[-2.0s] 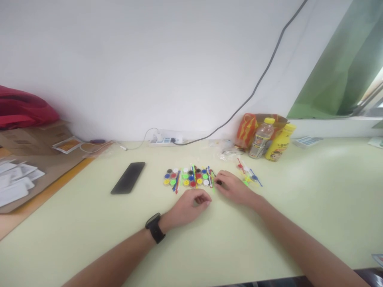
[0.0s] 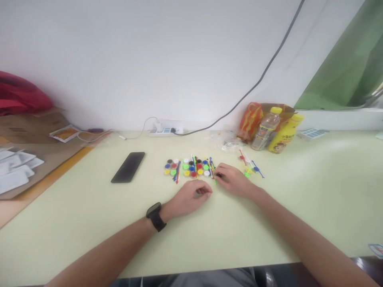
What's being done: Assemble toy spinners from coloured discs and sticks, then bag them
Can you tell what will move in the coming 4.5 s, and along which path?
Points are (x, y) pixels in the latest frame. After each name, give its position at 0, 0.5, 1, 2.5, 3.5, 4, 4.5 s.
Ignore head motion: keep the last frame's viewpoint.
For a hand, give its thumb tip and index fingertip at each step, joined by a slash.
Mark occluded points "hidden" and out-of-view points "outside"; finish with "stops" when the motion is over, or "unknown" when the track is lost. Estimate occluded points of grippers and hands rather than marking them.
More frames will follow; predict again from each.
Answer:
black disc: (219, 175) (219, 175) (219, 176) (224, 179) (211, 183) (206, 183) (206, 183)
black arrow stick: (214, 169) (214, 167) (214, 167) (230, 166) (221, 169) (215, 170) (210, 178)
left hand: (210, 195)/(212, 197) (210, 195)/(212, 197) (209, 195)/(212, 197) (210, 195)/(212, 197) (209, 183)/(211, 180) stops
right hand: (218, 178)/(213, 179) (217, 178)/(213, 179) (217, 179)/(213, 179) (226, 164)/(227, 168) (208, 185)/(210, 187) (218, 169)/(213, 177) (210, 172)/(206, 177)

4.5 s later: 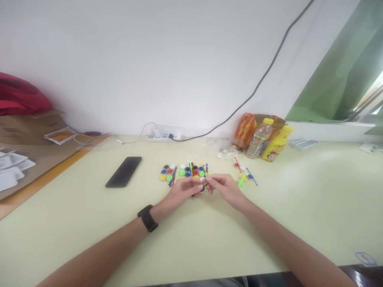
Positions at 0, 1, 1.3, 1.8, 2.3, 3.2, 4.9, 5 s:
black disc: (202, 189) (206, 190) (226, 178) (230, 175) (240, 218) (206, 227) stops
black arrow stick: (206, 184) (207, 189) (225, 179) (228, 179) (241, 219) (206, 228) stops
red spinner: (237, 165) (237, 165) (233, 164) (229, 164) (224, 199) (182, 209) stops
clear plastic bag: (216, 147) (216, 147) (216, 147) (216, 147) (216, 147) hidden (200, 168) (203, 163)
left hand: (204, 187)/(205, 187) (207, 193)/(207, 187) (204, 194)/(206, 193) (204, 195)/(205, 198) (201, 186)/(203, 183) (182, 139)/(182, 134) (198, 181)/(212, 171) (194, 165)/(210, 160)
right hand: (206, 178)/(202, 184) (209, 181)/(206, 182) (229, 164)/(228, 165) (226, 175)/(224, 169) (233, 214)/(220, 205) unknown

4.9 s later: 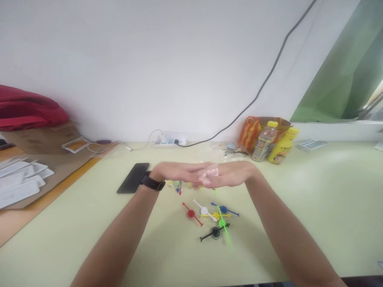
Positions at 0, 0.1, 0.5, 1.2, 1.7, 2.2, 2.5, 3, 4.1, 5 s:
clear plastic bag: (208, 173) (210, 168) (210, 153) (210, 154) (209, 161) (207, 162) (207, 164) (207, 163) (195, 171) (173, 156)
left hand: (206, 186)/(219, 175) (202, 170)/(217, 165) (190, 157)/(190, 155) (188, 159)/(187, 159) (196, 166)/(191, 166) (198, 168)/(195, 166) (199, 170)/(199, 166) (197, 166)/(197, 167) (199, 181)/(209, 172) (180, 162)/(184, 153)

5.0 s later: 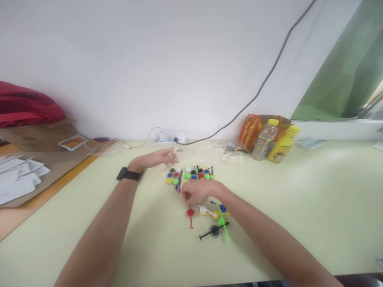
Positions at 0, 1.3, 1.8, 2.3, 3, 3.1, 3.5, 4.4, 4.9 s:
red spinner: (190, 213) (211, 128) (200, 146) (190, 150) (180, 154) (180, 155) (180, 158) (187, 171) (187, 171)
white spinner: (203, 210) (211, 140) (201, 152) (194, 150) (187, 148) (187, 149) (187, 155) (195, 167) (193, 166)
yellow spinner: (215, 215) (215, 215) (215, 215) (215, 215) (217, 216) (215, 212) (215, 194) (211, 131) (208, 139)
green spinner: (221, 222) (221, 222) (221, 222) (221, 222) (222, 222) (220, 219) (218, 201) (205, 134) (202, 142)
blue spinner: (223, 208) (223, 208) (223, 208) (223, 208) (223, 208) (222, 207) (222, 193) (211, 136) (207, 145)
clear plastic bag: (172, 155) (180, 157) (184, 160) (185, 155) (185, 148) (186, 147) (186, 151) (191, 164) (190, 164)
left hand: (179, 161)/(184, 151) (181, 156)/(194, 156) (187, 154)/(201, 152) unknown
right hand: (190, 206)/(190, 205) (222, 124)/(224, 123) (206, 138)/(209, 138) (218, 174)/(223, 174) (217, 224)/(210, 213) (215, 214)/(210, 209) (211, 195)/(212, 190) (215, 127)/(220, 127) (210, 135)/(213, 134)

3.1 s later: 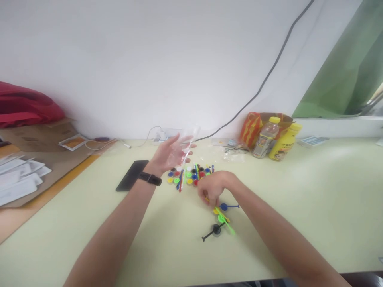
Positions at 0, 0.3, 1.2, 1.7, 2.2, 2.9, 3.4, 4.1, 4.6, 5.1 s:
red spinner: (181, 155) (181, 158) (187, 170) (187, 170) (186, 170) (186, 171) (186, 172) (187, 173) (186, 172) hidden
white spinner: (187, 148) (187, 154) (196, 166) (194, 165) (194, 165) (193, 166) (194, 168) (194, 168) (193, 167) hidden
yellow spinner: (217, 211) (216, 194) (212, 129) (209, 138) (211, 137) (211, 140) (209, 143) (213, 143) (207, 146) (214, 140)
green spinner: (221, 218) (220, 201) (206, 132) (203, 141) (206, 140) (205, 142) (204, 146) (208, 145) (202, 148) (208, 142)
blue spinner: (224, 206) (223, 193) (212, 135) (208, 144) (211, 144) (211, 145) (210, 148) (214, 149) (208, 153) (212, 148)
clear plastic bag: (186, 146) (186, 150) (192, 163) (191, 163) (190, 163) (190, 163) (190, 165) (191, 165) (190, 165) hidden
left hand: (180, 134)/(194, 138) (181, 143)/(196, 139) (190, 159)/(208, 150) (189, 157)/(207, 148) (192, 157)/(206, 147) (194, 159)/(206, 150) (196, 160)/(207, 154) stops
right hand: (216, 213)/(212, 208) (213, 194)/(213, 189) (216, 125)/(221, 126) (211, 134)/(214, 133) (214, 134)/(217, 135) (213, 138)/(214, 139) (211, 142)/(211, 143) (215, 140)/(212, 141) (212, 143)/(209, 144) (218, 138)/(217, 139)

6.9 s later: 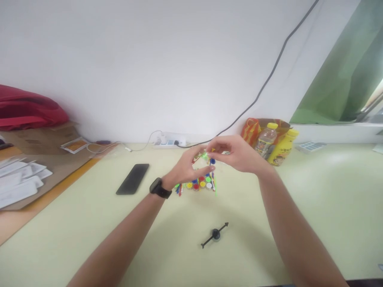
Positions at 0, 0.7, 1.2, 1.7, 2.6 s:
yellow spinner: (211, 152) (203, 160) (204, 182) (206, 181) (207, 181)
green spinner: (205, 155) (199, 166) (200, 187) (200, 187) hidden
blue spinner: (212, 161) (209, 154) (211, 177) (214, 173) (211, 176)
clear plastic bag: (198, 166) (197, 173) (200, 190) (201, 189) (203, 188)
left hand: (215, 167)/(214, 152) (198, 159)/(200, 154) (198, 177)/(203, 172) (199, 176)/(199, 171) (200, 182)/(203, 171)
right hand: (211, 154)/(208, 155) (208, 160)/(201, 151) (209, 177)/(205, 175) (214, 177)/(212, 165) (214, 181)/(211, 164)

